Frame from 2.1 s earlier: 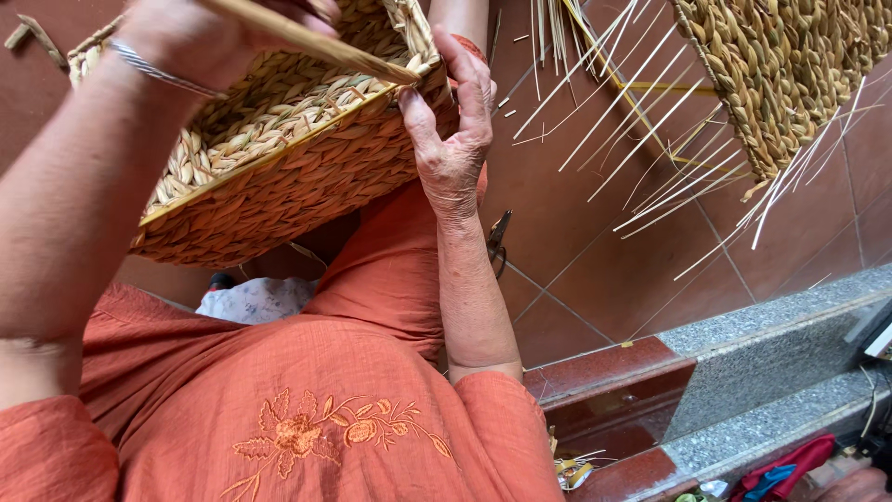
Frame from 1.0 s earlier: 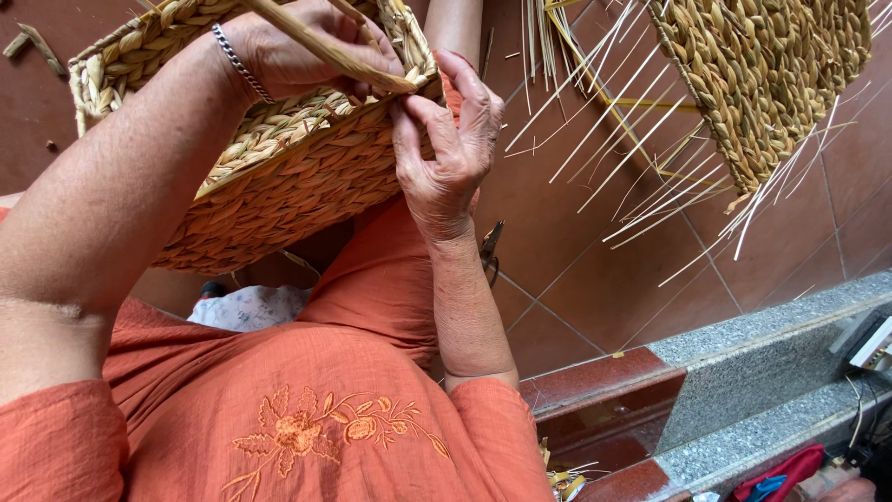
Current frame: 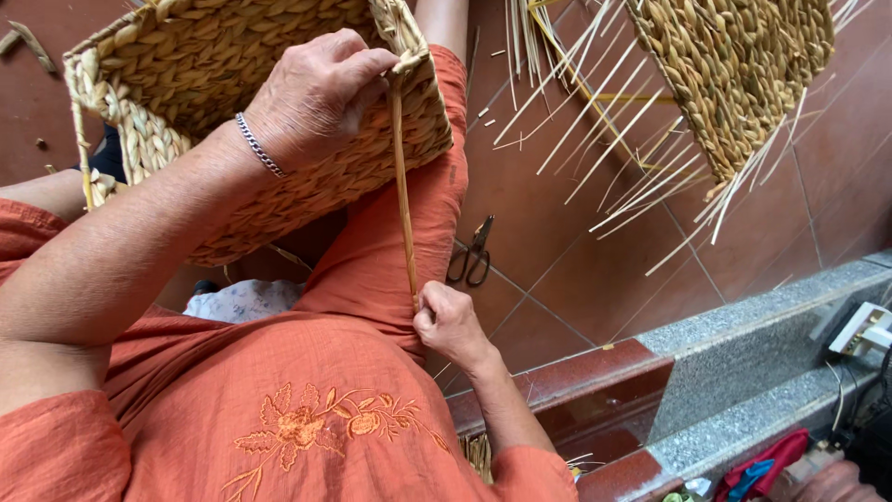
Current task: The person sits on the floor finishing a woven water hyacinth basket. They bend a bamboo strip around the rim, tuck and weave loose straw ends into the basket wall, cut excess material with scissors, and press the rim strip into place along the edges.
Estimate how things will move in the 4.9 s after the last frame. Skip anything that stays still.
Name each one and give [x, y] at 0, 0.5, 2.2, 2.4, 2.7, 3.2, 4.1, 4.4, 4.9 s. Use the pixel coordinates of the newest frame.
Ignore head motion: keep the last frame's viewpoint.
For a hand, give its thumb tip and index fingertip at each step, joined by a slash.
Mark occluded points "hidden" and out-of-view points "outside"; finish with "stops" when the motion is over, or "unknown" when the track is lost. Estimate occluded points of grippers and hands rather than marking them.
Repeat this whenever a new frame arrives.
woven water hyacinth basket: [251, 105] [251, 106] [252, 99] [254, 102] [258, 117] [265, 120] [266, 114] stops
long flat straw strand: [404, 195] [398, 189] hidden [323, 9] [317, 11] [325, 19] [340, 22] stops
left hand: [380, 88]/[395, 61] [372, 83]/[371, 58] unknown
right hand: [427, 304]/[427, 306] [392, 164]/[397, 161] [384, 96]/[437, 27] [392, 99]/[438, 29] [396, 97]/[437, 25] [388, 90]/[440, 59] [390, 95]/[397, 84] [380, 99]/[393, 79] [379, 97]/[396, 79]

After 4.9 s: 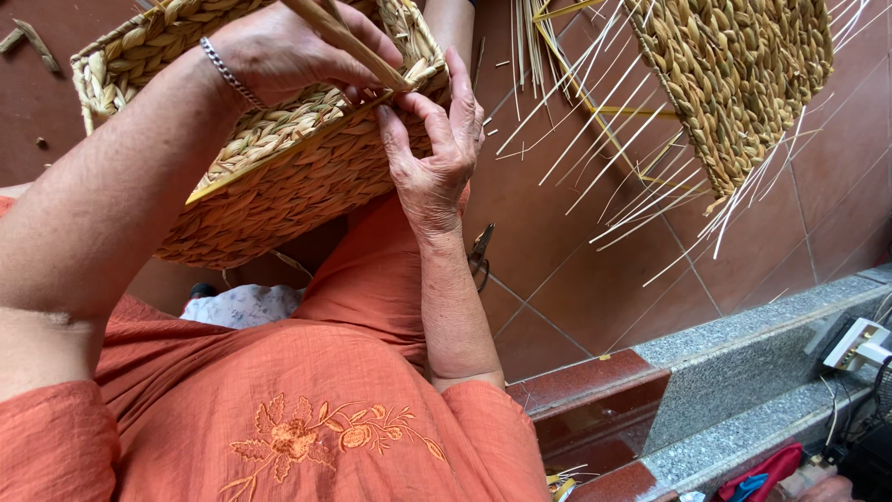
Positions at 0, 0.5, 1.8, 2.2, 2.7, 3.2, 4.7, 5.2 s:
woven water hyacinth basket: [272, 123] [274, 137] [258, 118] [259, 121] [281, 156] [249, 125] [250, 126] [258, 140]
long flat straw strand: [346, 39] [385, 78] [382, 191] [384, 209] [330, 40] [325, 41] [330, 47] [367, 86]
left hand: [384, 86]/[394, 68] [379, 78]/[383, 67] [361, 125]/[377, 88] [372, 127]/[385, 99] [357, 53]/[360, 73] outside/[292, 1] [356, 87]/[373, 64] [349, 92]/[361, 80]
right hand: [383, 113]/[400, 96] [432, 192]/[437, 195] [374, 202]/[388, 226] [371, 225]/[382, 242] [388, 101]/[403, 65] [376, 109]/[414, 58] [359, 118]/[378, 105] [428, 201]/[431, 197]

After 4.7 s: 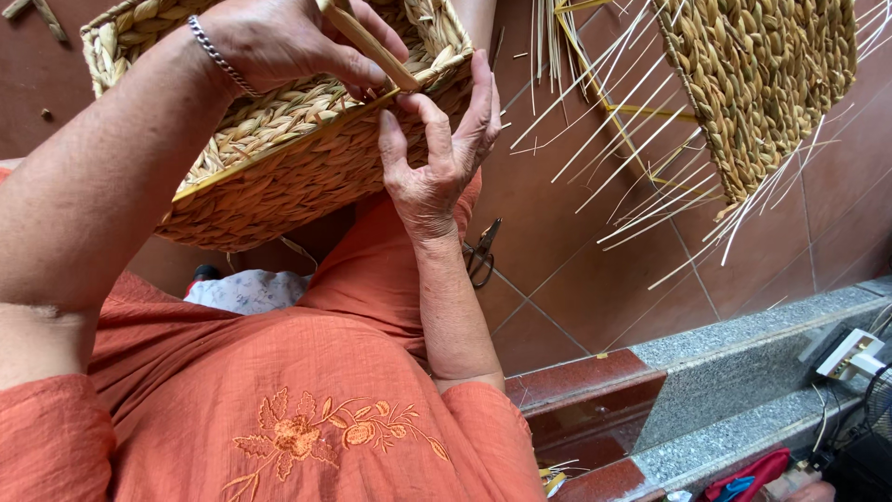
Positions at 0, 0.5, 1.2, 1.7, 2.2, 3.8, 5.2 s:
woven water hyacinth basket: [279, 114] [283, 128] [263, 100] [268, 93] [257, 87] [301, 95] [291, 104]
long flat straw strand: [362, 39] [394, 79] [403, 128] [370, 183] [378, 194] [364, 7] [356, 10]
left hand: [386, 80]/[403, 57] [377, 85]/[389, 73] [372, 106]/[400, 60] [372, 108]/[378, 80] [371, 118]/[375, 89] outside [358, 38]/[369, 30]
right hand: [386, 111]/[406, 100] [447, 197]/[451, 193] [407, 159]/[426, 148] [366, 177]/[380, 202] [363, 202]/[365, 211] [407, 76]/[491, 10] [393, 82]/[495, 7]

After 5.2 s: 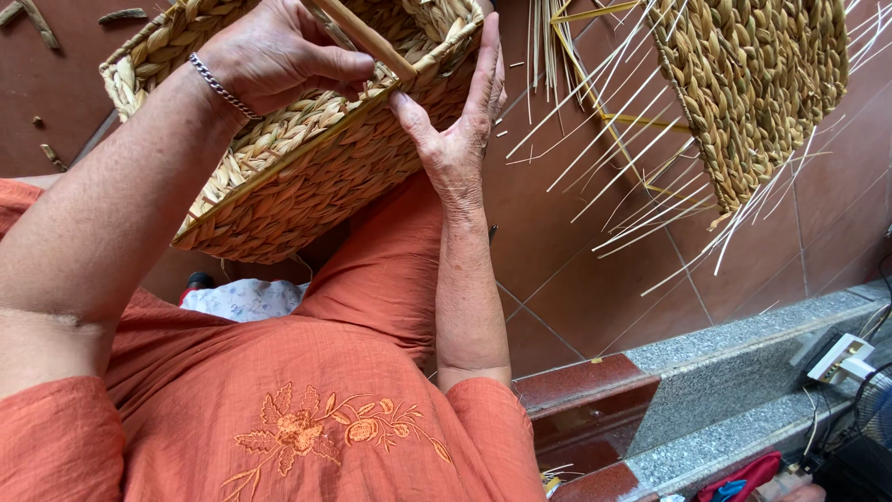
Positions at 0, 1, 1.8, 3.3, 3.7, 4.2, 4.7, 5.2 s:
woven water hyacinth basket: [300, 123] [298, 122] [297, 125] [286, 108] [313, 156] [287, 119] [286, 121] [288, 130]
long flat straw strand: [362, 33] [360, 37] [409, 127] [419, 211] [346, 35] [344, 35] [341, 36] [341, 46]
left hand: [364, 59]/[374, 52] [373, 83]/[389, 63] [375, 80]/[394, 72] [367, 133]/[388, 71] [372, 61]/[364, 39] unknown
right hand: [397, 101]/[495, 33] [394, 106]/[423, 90] [465, 203]/[469, 210] [409, 200]/[405, 203] [420, 111]/[465, 58] [384, 106]/[472, 24] [394, 111]/[474, 34] [394, 111]/[476, 35]

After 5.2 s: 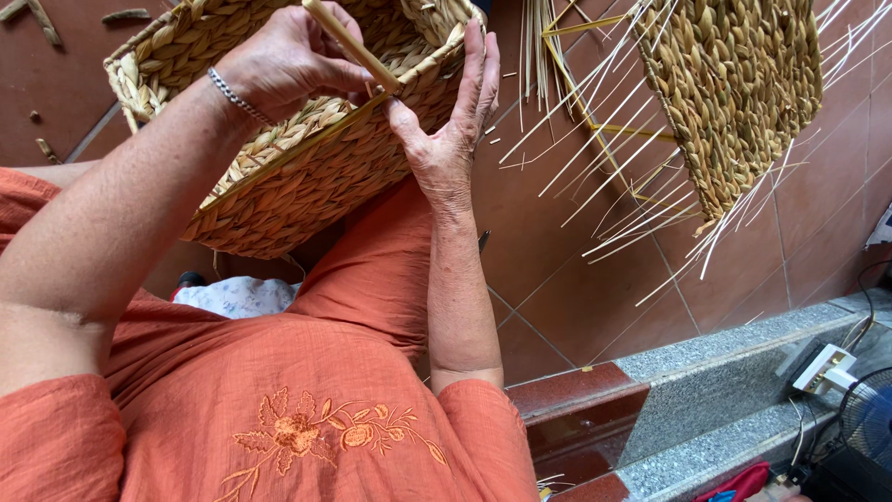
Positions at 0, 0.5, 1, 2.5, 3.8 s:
woven water hyacinth basket: [295, 123] [301, 124] [303, 123] [274, 95] [295, 112]
long flat straw strand: [348, 45] [362, 45] [361, 45] [394, 190] [319, 44]
left hand: [375, 69]/[368, 43] [392, 86]/[388, 57] [375, 73]/[386, 65] [368, 116]/[383, 82] [271, 9]/[271, 17]
right hand: [395, 108]/[475, 38] [389, 105]/[472, 47] [391, 111]/[402, 106] [386, 172]/[387, 188] [372, 112]/[461, 40]

